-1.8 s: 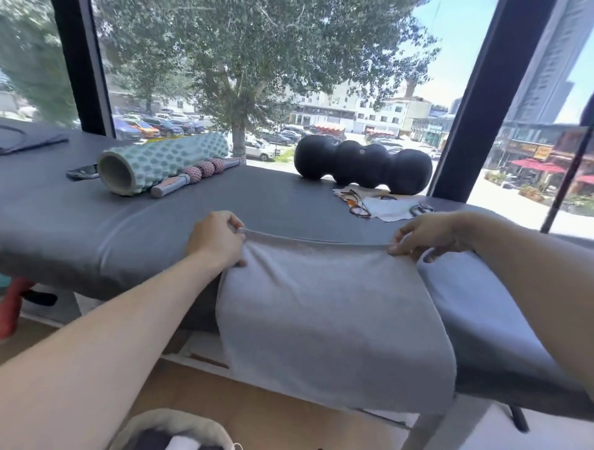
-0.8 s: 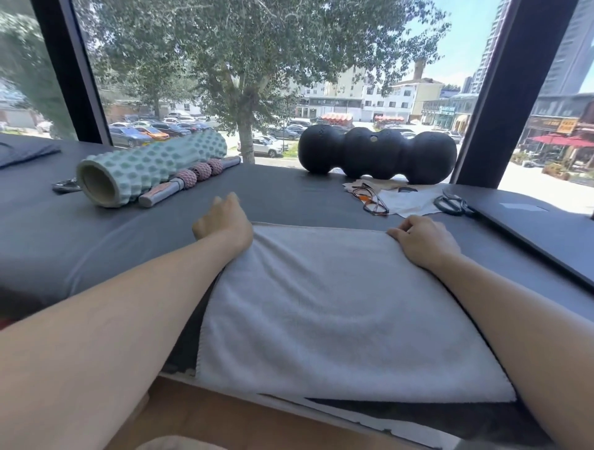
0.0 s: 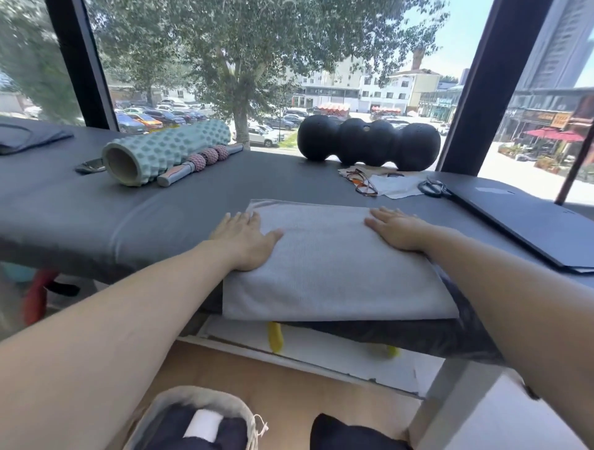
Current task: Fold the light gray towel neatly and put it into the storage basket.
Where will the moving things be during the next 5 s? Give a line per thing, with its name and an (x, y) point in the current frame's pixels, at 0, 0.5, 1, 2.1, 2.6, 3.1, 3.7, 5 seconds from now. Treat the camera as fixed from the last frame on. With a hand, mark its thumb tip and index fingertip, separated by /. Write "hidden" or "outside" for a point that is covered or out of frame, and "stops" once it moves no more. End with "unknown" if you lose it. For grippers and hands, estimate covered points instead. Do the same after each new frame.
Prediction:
light gray towel: (332, 262) (330, 260) (331, 260) (338, 246) (327, 246) (328, 244) (329, 245) (328, 251)
left hand: (279, 228)/(254, 212) (313, 278)/(307, 242) (271, 317)/(301, 277) (240, 202)/(240, 224) (240, 212)/(239, 221) (256, 209)/(236, 199) (272, 224)/(244, 204) (303, 223)/(298, 208)
right hand: (367, 220)/(372, 212) (356, 252)/(354, 234) (361, 325)/(353, 275) (431, 214)/(423, 226) (395, 219)/(403, 231) (387, 212)/(405, 232) (389, 213)/(403, 215) (311, 229)/(303, 212)

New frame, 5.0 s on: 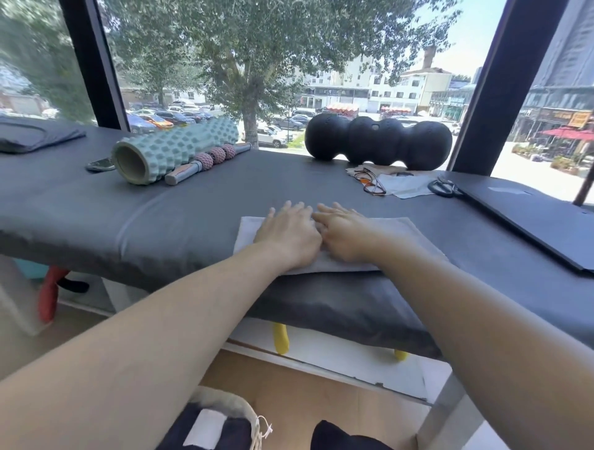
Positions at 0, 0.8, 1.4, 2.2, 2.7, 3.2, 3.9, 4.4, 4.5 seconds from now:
light gray towel: (334, 251) (336, 245) (379, 241) (307, 254) (316, 249) (314, 253) (324, 254) (314, 242) (310, 239)
left hand: (309, 221)/(304, 207) (268, 227)/(243, 209) (382, 242)/(361, 239) (284, 215)/(280, 214) (282, 218)/(277, 201) (296, 227)/(295, 215) (295, 241)/(279, 239) (289, 231)/(285, 216) (285, 229)/(281, 210)
right hand: (317, 228)/(309, 211) (397, 218)/(426, 207) (416, 224)/(443, 229) (300, 212)/(294, 203) (279, 252)/(296, 218) (283, 271)/(307, 219) (342, 246)/(376, 250) (329, 211)/(331, 200) (326, 220)/(325, 208)

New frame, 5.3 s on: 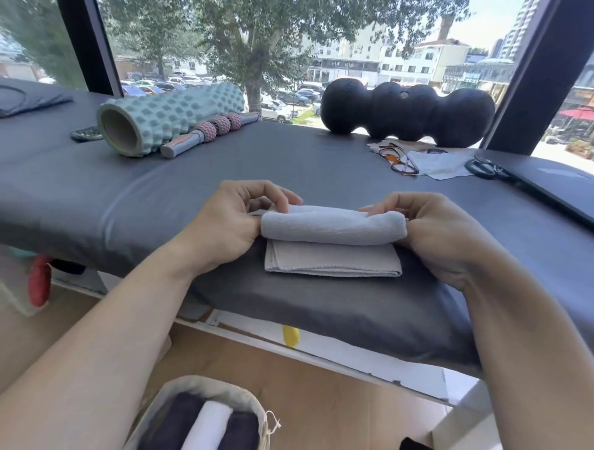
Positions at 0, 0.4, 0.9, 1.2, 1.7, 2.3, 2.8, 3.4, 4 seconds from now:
light gray towel: (332, 238) (337, 250) (339, 257) (341, 229) (339, 223) (331, 224) (329, 228) (327, 222) (330, 223)
left hand: (281, 221)/(282, 222) (270, 227)/(286, 248) (314, 273)/(319, 210) (327, 256)/(327, 195) (319, 207)/(306, 181) (321, 207)/(318, 185) (320, 215)/(308, 187) (320, 216)/(320, 186) (314, 226)/(303, 189)
right hand: (374, 239)/(373, 230) (408, 247)/(379, 253) (356, 286)/(347, 221) (352, 260)/(356, 200) (365, 206)/(375, 189) (341, 210)/(344, 187) (340, 218)/(346, 194) (334, 219)/(331, 188) (354, 209)/(356, 189)

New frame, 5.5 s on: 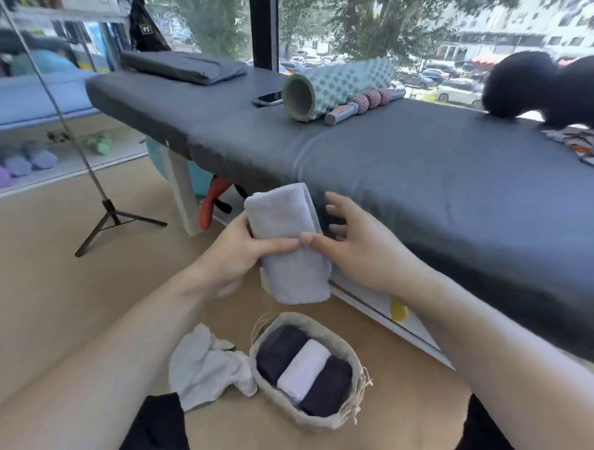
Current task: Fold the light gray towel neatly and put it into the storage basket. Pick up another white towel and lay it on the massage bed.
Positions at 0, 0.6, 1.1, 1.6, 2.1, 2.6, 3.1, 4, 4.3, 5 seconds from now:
light gray towel: (289, 243) (278, 319) (276, 333) (265, 315) (282, 348) (279, 346) (277, 346) (285, 346) stops
white towel: (206, 368) (206, 368) (206, 368) (206, 368) (206, 368) (206, 368) (206, 368) (206, 368) (193, 364) (248, 324)
left hand: (299, 245)/(291, 218) (272, 279)/(247, 268) (271, 311)/(256, 304) (269, 304)/(265, 307) (264, 304)/(254, 296) (264, 308)/(253, 294) (256, 314)/(246, 302) (233, 319)/(232, 311) (212, 323)/(222, 315) (255, 298)/(256, 269)
right hand: (300, 234)/(323, 187) (292, 314)/(293, 314) (287, 343)/(289, 342) (275, 319)/(265, 320) (283, 350)/(286, 353) (271, 354)/(295, 351) (266, 366)/(289, 329) (235, 369)/(238, 360) (225, 364)/(226, 365) (246, 254)/(239, 266)

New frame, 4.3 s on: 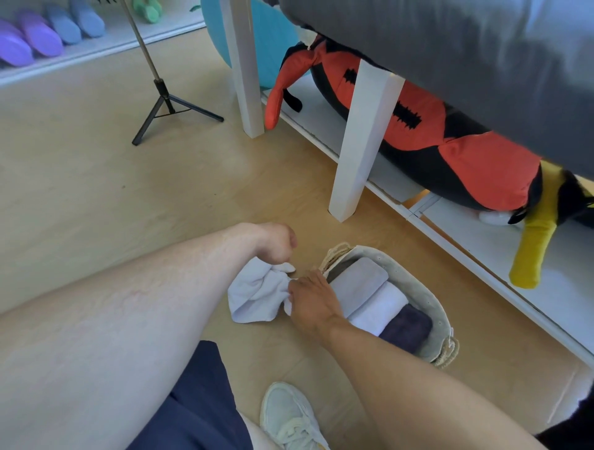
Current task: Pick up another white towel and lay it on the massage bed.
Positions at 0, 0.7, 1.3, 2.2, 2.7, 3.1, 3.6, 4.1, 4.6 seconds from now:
white towel: (260, 290) (374, 279) outside outside outside outside outside outside outside
left hand: (283, 249)/(293, 240) (382, 245)/(378, 196) outside outside outside outside outside outside outside
right hand: (291, 292)/(291, 293) (375, 168)/(353, 187) unknown

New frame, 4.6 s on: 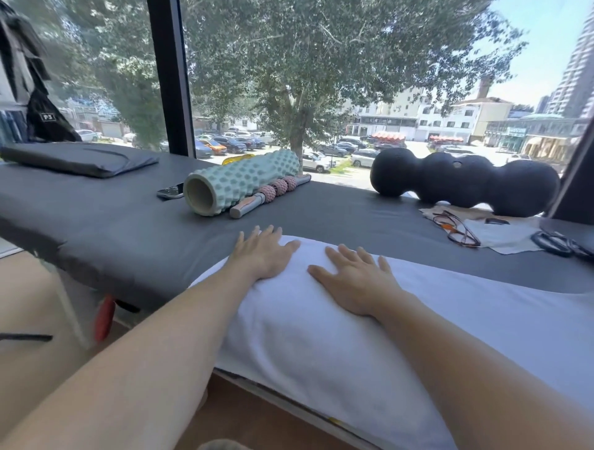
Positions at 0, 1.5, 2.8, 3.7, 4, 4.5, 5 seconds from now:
white towel: (399, 339) (388, 339) (433, 352) (346, 333) (346, 332) (364, 333) (347, 331)
left hand: (296, 239)/(278, 226) (515, 321)/(507, 287) outside (238, 312)/(249, 337) (242, 318)/(249, 331) (250, 316)/(257, 321) (233, 332)/(237, 339)
right hand: (314, 267)/(328, 246) outside outside (311, 220)/(315, 232) (312, 237)/(324, 245) (329, 223)/(335, 227) (318, 231)/(327, 235)

